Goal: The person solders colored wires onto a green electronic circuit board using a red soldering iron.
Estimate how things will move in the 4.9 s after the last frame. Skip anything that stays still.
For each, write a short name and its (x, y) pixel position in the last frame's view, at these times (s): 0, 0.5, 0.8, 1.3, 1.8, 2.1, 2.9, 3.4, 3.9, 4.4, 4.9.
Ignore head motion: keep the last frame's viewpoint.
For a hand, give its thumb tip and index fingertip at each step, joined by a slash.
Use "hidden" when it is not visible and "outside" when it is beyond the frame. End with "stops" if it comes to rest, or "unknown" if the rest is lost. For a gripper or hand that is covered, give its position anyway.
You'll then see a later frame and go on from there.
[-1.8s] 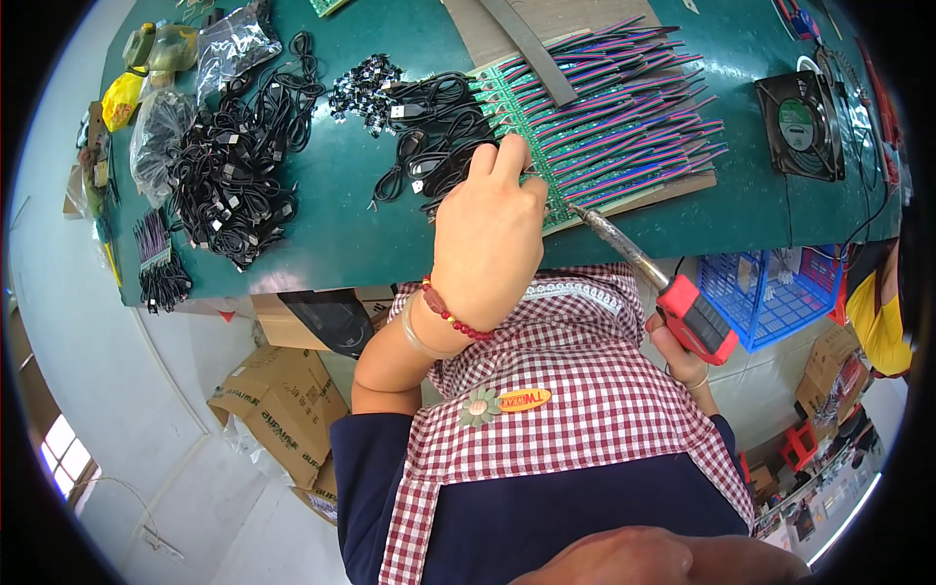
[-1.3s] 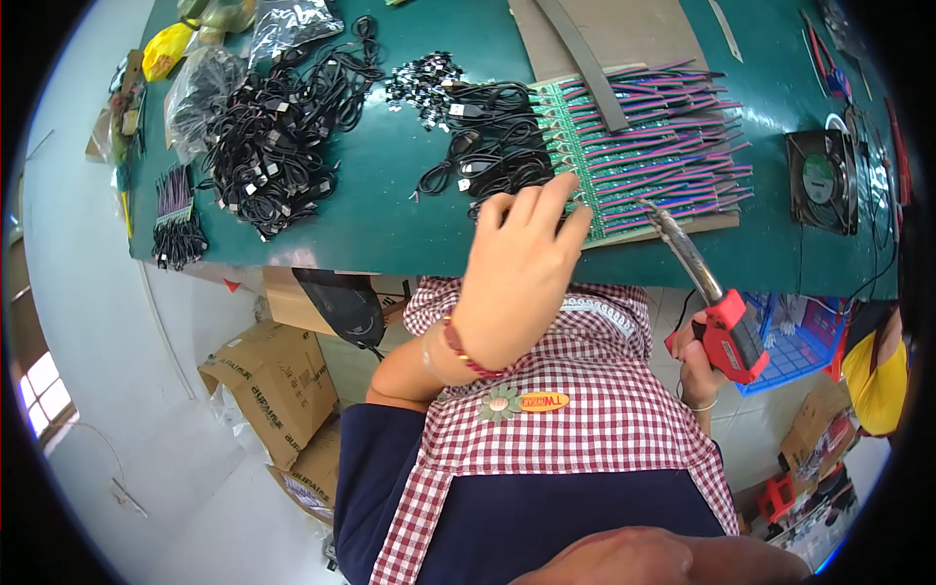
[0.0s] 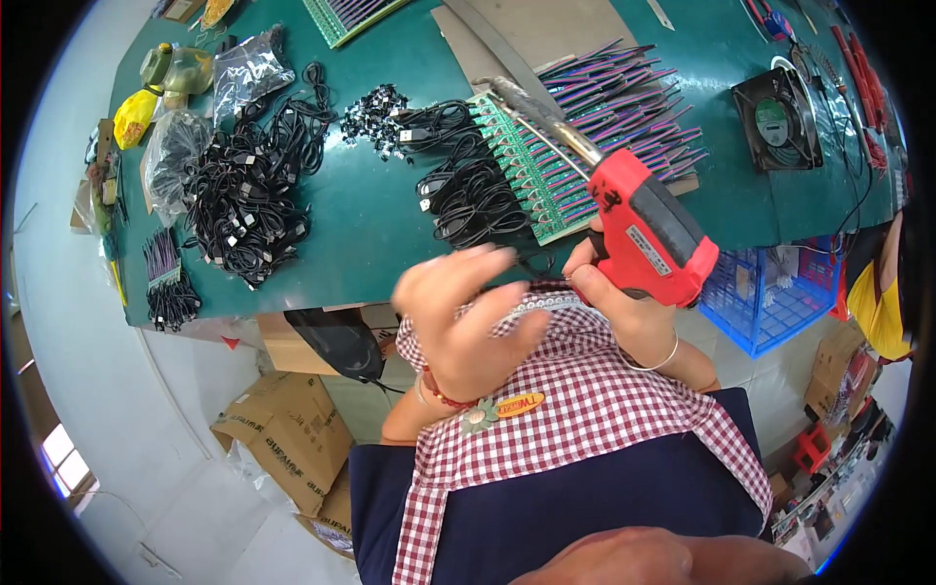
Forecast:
red soldering iron: (632, 212) (640, 221) (698, 185) (612, 219) (612, 214) (603, 210) (673, 229) (677, 308) (668, 309) (674, 311) (681, 311)
coiled black USB cable: (529, 272) (550, 283) (526, 280) (543, 278) (541, 282) (533, 266) (508, 226) hidden hidden hidden hidden
left hand: (540, 291)/(498, 273) (569, 282)/(562, 269) (552, 276)/(544, 274) (564, 272)/(556, 268) (557, 271)/(553, 268) (559, 275)/(557, 270) (529, 240)/(530, 235) (531, 235)/(528, 230) (533, 231)/(528, 226) stops
right hand: (576, 279)/(587, 219) (583, 275)/(591, 225) (629, 231)/(647, 193) (581, 266)/(591, 227) (586, 266)/(591, 234) (586, 258)/(600, 219) (625, 267)/(635, 230) (648, 337)/(648, 324) (643, 339)/(645, 328) (644, 345)/(647, 331) (650, 345)/(653, 332)

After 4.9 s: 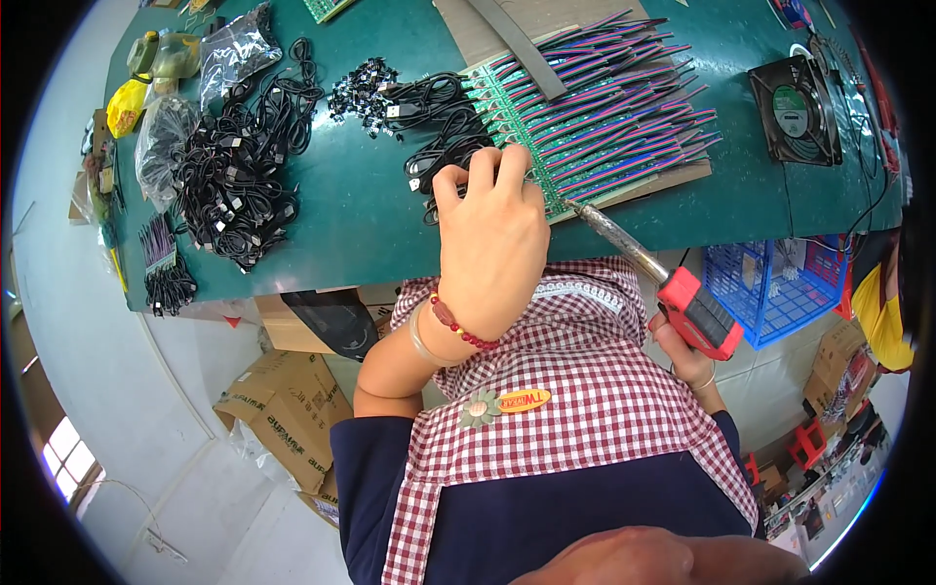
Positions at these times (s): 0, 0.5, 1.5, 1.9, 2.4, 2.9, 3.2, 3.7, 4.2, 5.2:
red soldering iron: (686, 301) (682, 299) (677, 310) (675, 308) (723, 299) (882, 276) (856, 148) stops
long flat metal bar: (519, 41) (519, 41) (519, 41) (519, 41) (519, 41) (519, 41) (519, 41) (519, 41) outside outside
left hand: (530, 207)/(523, 207) (530, 206)/(521, 207) (527, 214)/(524, 202) (528, 208)/(525, 196) (525, 212)/(522, 199) (529, 215)/(526, 204) (523, 219)/(521, 205) (459, 65)/(448, 40) (491, 67)/(472, 54) (501, 64)/(466, 46)
right hand: (653, 336)/(656, 322) (650, 334)/(653, 319) (641, 342)/(644, 329) (642, 337)/(644, 325) (687, 326)/(687, 293) (868, 279)/(860, 262) (853, 136)/(844, 128) (839, 65)/(840, 81) (548, 2)/outside (520, 90)/(524, 50)

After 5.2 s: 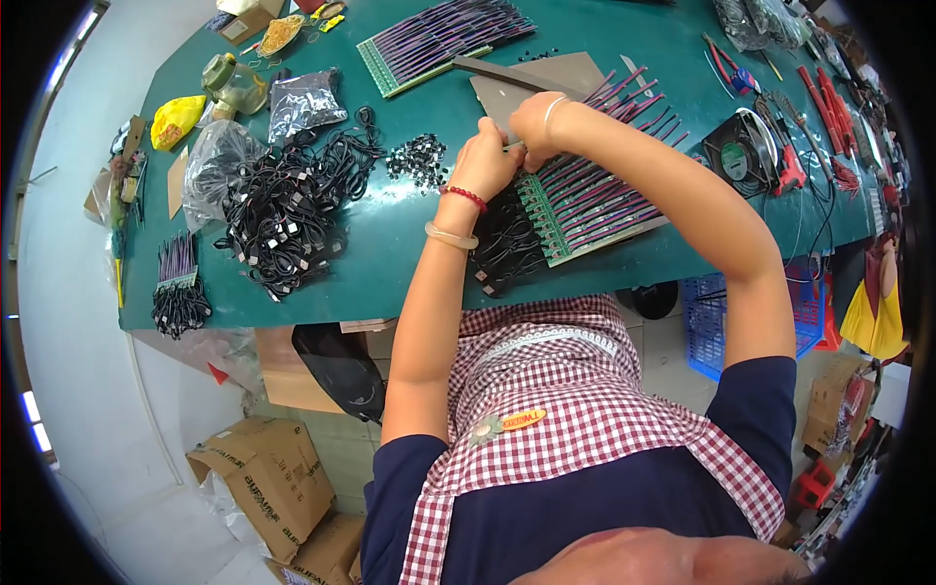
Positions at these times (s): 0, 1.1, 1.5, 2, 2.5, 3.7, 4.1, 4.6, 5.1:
red soldering iron: (790, 167) (790, 167) (790, 167) (790, 167) (790, 167) (790, 167) (790, 167) (789, 179) (838, 199)
long flat metal bar: (515, 76) (515, 76) (515, 76) (528, 80) (525, 88) (517, 96) (521, 105) stops
green circuit board panel with colored wires and USB cables: (578, 197) (190, 260) (172, 268) (181, 267) stops
green circuit board panel with colored wires: hidden (585, 183) (578, 181) (574, 188) (576, 196) stops
left hand: (521, 152)/(495, 136) (213, 258)/(193, 261) (200, 240)/(175, 234) (526, 195)/(484, 148) (523, 204)/(495, 155) (523, 208)/(493, 157) (453, 173)/(444, 147) (440, 176)/(439, 171) (434, 167)/(439, 163)
right hand: (534, 173)/(537, 143) (565, 219)/(559, 170) (552, 249)/(550, 196) (574, 105)/(585, 94) (562, 109)/(571, 102) (545, 144)/(560, 132) (716, 151)/(720, 139) (779, 182)/(778, 202) (821, 213)/(817, 206)

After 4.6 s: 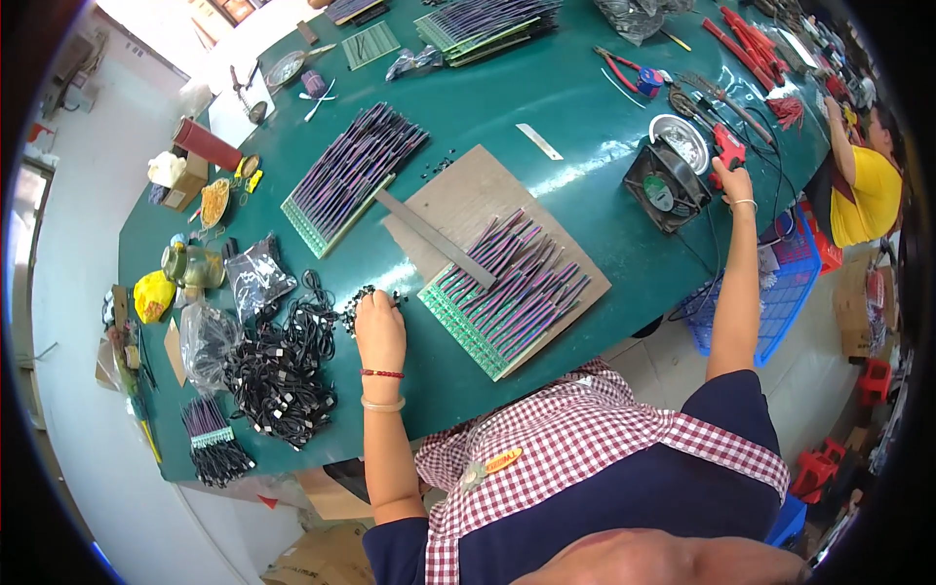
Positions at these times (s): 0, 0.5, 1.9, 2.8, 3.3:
red soldering iron: (727, 146) (778, 157) (493, 268) (542, 279) (537, 283)
left hand: (391, 310)/(388, 306) (379, 313)/(383, 308) (463, 341)/(462, 348) (431, 301)/(431, 308) unknown
right hand: (717, 158)/(723, 176) (764, 186)/(758, 177) (484, 332)/(486, 311) (538, 308)/(534, 303) (537, 315)/(543, 321)

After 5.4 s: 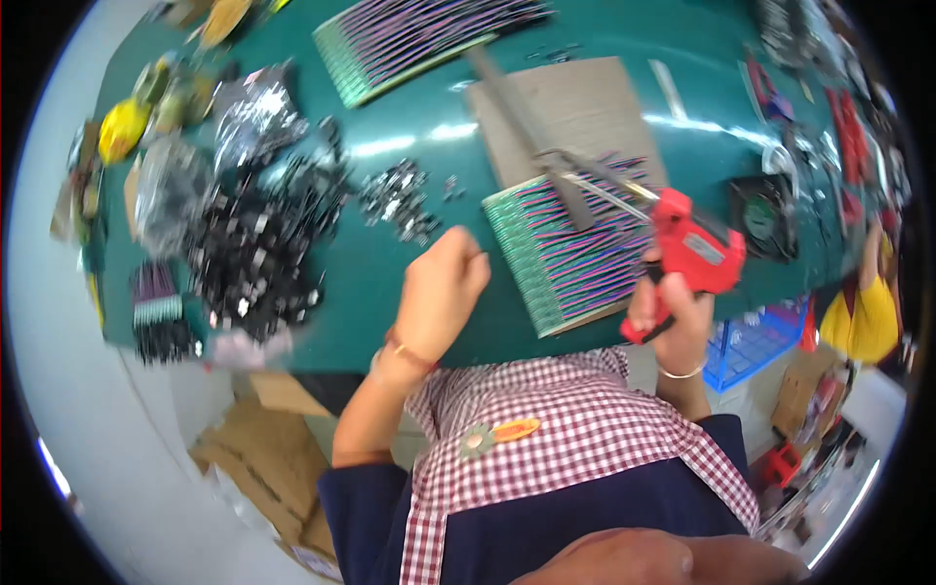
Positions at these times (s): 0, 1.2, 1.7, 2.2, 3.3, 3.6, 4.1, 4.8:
red soldering iron: (687, 238) (545, 254) (665, 234) (640, 257) (634, 265) (644, 259) (644, 260) (650, 255)
left hand: (480, 265)/(474, 263) (516, 310)/(507, 310) (489, 236)/(486, 244) (486, 223)/(482, 230) stops
right hand: (667, 275)/(650, 255) (549, 317)/(555, 263) (636, 281)/(627, 255) (626, 296)/(614, 274) (615, 306)/(615, 301) (622, 299)/(615, 279) (620, 299)/(617, 283) (624, 296)/(621, 275)

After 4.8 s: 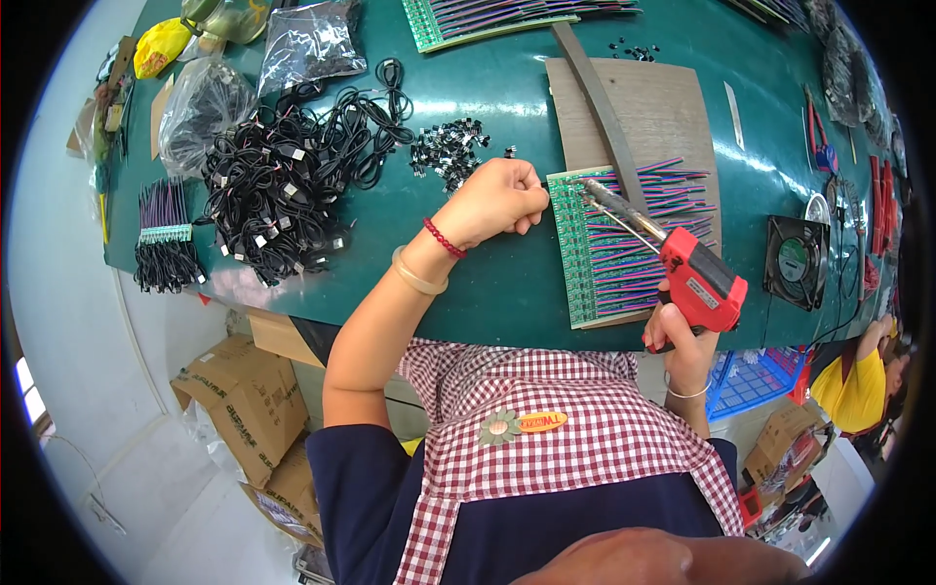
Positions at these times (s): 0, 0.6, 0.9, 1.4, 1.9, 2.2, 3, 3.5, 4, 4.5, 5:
red soldering iron: (695, 271) (678, 269) (704, 269) (810, 315) (837, 330) (835, 299) (656, 240) (639, 251) (605, 248) (591, 248) (618, 261)
left hand: (543, 201)/(536, 205) (542, 202)/(538, 209) (536, 198)/(530, 205) (486, 151)/(477, 148) (472, 144)/(471, 139) (459, 143)/(460, 138) (596, 292)/(590, 272) (577, 288)/(572, 288) (562, 278)/(555, 279) (554, 284)/(549, 286) (569, 291)/(558, 288)
right hand: (662, 306)/(662, 283) (655, 307)/(655, 285) (674, 304)/(672, 278) (793, 337)/(789, 306) (822, 322)/(820, 312) (811, 312)/(813, 284) (618, 310)/(630, 270) (608, 309)/(625, 271) (590, 303)/(620, 247) (582, 309)/(594, 253) (593, 320)/(611, 266)

